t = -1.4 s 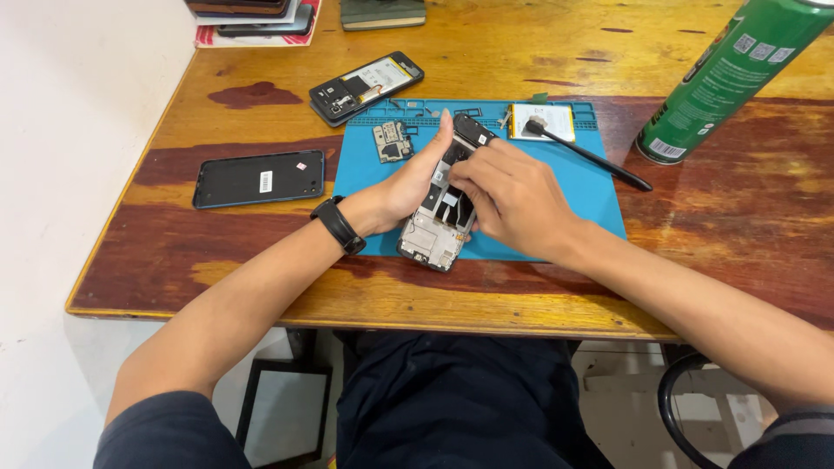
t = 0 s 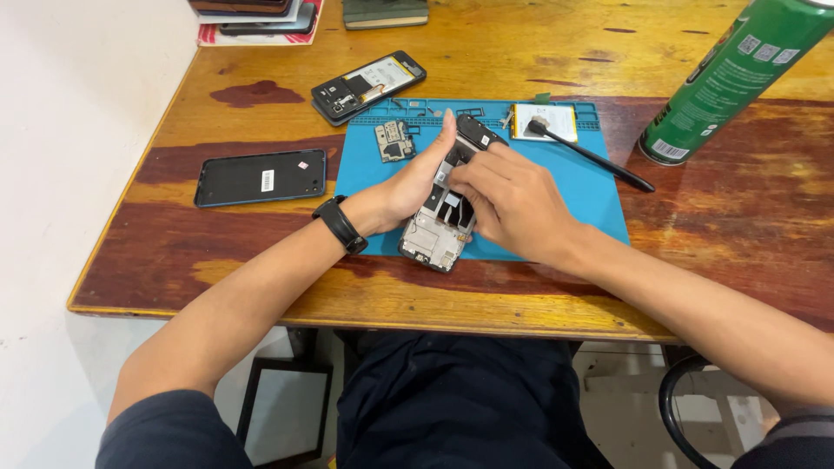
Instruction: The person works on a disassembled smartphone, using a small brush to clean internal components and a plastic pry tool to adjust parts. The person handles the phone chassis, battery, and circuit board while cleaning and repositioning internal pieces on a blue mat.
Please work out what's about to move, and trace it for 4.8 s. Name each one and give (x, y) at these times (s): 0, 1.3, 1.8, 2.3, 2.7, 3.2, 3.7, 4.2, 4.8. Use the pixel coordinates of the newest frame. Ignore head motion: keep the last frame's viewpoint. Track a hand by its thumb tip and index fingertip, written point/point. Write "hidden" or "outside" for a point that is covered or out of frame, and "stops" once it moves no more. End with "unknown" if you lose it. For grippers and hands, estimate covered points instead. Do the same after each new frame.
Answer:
left hand: (447, 113)/(491, 153) (443, 119)/(489, 179) (446, 113)/(492, 178) (444, 115)/(488, 157) (444, 118)/(487, 154) (443, 117)/(486, 149) (442, 118)/(486, 155) (446, 114)/(493, 148) (441, 110)/(499, 171)
right hand: (461, 191)/(456, 180) (457, 185)/(456, 177) (464, 181)/(459, 173) (471, 193)/(454, 178) (467, 196)/(455, 183) (466, 195)/(452, 186) (462, 192)/(452, 185) (466, 196)/(450, 185) (537, 114)/(537, 109)

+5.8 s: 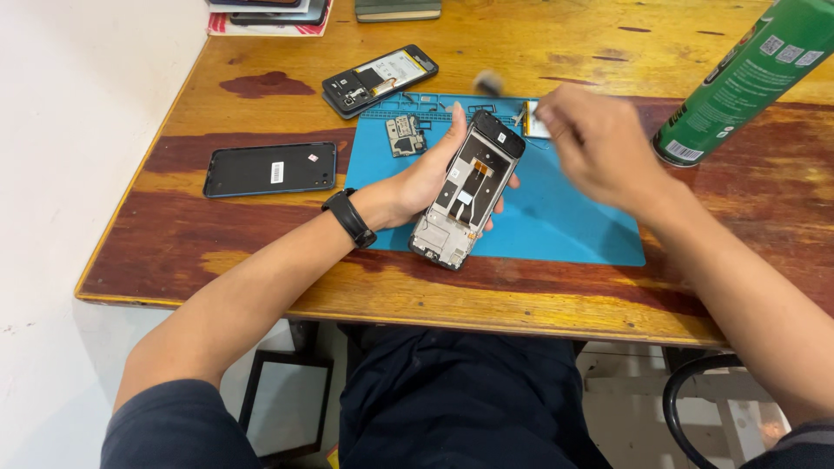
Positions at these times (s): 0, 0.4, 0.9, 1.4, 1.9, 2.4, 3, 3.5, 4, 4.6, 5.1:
opened smartphone chassis: (468, 190) (468, 188) (465, 186) (466, 188) (467, 189) (447, 147) (408, 109) (422, 118) (425, 122) (432, 174) (440, 190)
small black brush: (547, 120) (529, 182) (528, 181) (523, 191) (525, 191) (530, 195) (513, 226) (534, 188) (554, 190) (559, 176) (563, 198)
left hand: (454, 104)/(516, 166) (447, 104)/(510, 172) (448, 101)/(509, 170) (453, 103)/(510, 167) (455, 105)/(510, 167) (407, 73)/(490, 124) (350, 45)/(437, 70) (368, 55)/(461, 76) (369, 45)/(454, 93) (450, 121)/(453, 160) (451, 226)/(462, 139)
right hand: (539, 111)/(545, 118) (499, 194)/(530, 182) (495, 193)/(524, 183) (498, 205)/(516, 198) (508, 200)/(529, 192) (508, 208)/(545, 199) (487, 239)/(541, 228) (507, 197)/(551, 197) (531, 181)/(563, 193) (552, 161)/(566, 165) (554, 162)/(569, 164)

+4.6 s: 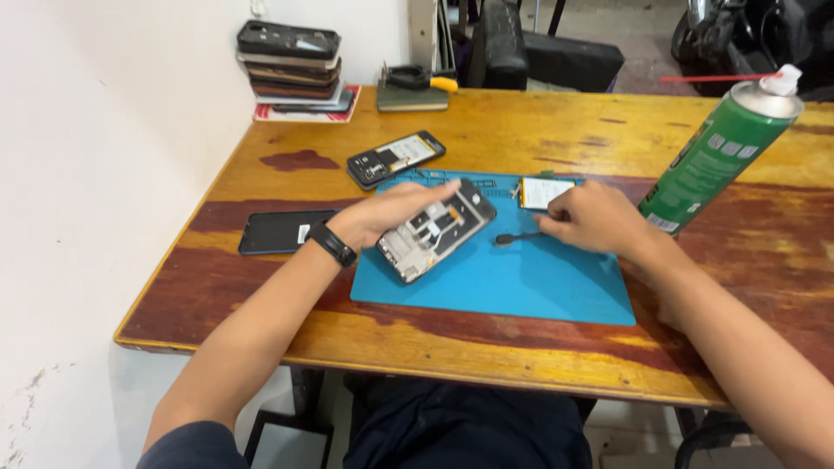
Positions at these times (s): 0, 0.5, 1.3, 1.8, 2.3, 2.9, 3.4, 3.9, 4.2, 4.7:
opened smartphone chassis: (437, 231) (444, 244) stops
small black brush: (547, 233) (551, 252) stops
phone circuit board: hidden hidden hidden (420, 204) (422, 200) (486, 204) (503, 203) (513, 216) (514, 217) (498, 198)
left hand: (451, 186)/(455, 219) (453, 276)/(463, 201) (444, 270)/(472, 200) (424, 220)/(409, 181) (430, 220)/(416, 179) (483, 204)/(484, 172) (499, 226)/(491, 167) (506, 247)/(498, 182) (508, 245)/(500, 182) (500, 215)/(495, 161)
right hand: (542, 220)/(556, 224) (544, 221)/(558, 223) (541, 219)/(551, 185) (545, 215)/(549, 192) (542, 211)/(550, 190) (534, 230)/(536, 217) (537, 227)/(539, 218) (544, 233)/(542, 214) (542, 238)/(551, 221) (541, 197)/(539, 183)

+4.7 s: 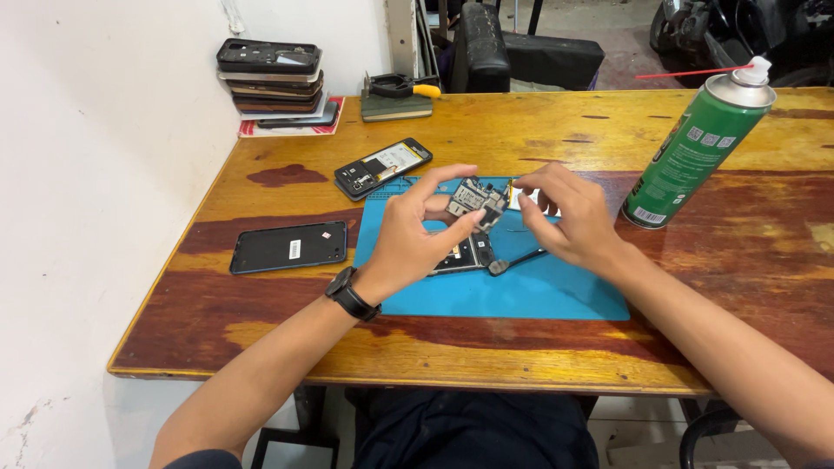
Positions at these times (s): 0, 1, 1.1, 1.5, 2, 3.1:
left hand: (482, 219)/(473, 166) (482, 231)/(487, 210) (483, 231)/(488, 213) (483, 227)/(484, 203) (485, 223)/(482, 219) (471, 229)/(479, 207)
right hand: (522, 199)/(520, 185) (505, 216)/(505, 203) (505, 216)/(503, 203) (503, 216)/(503, 203) (504, 224)/(501, 208) (497, 224)/(499, 202)

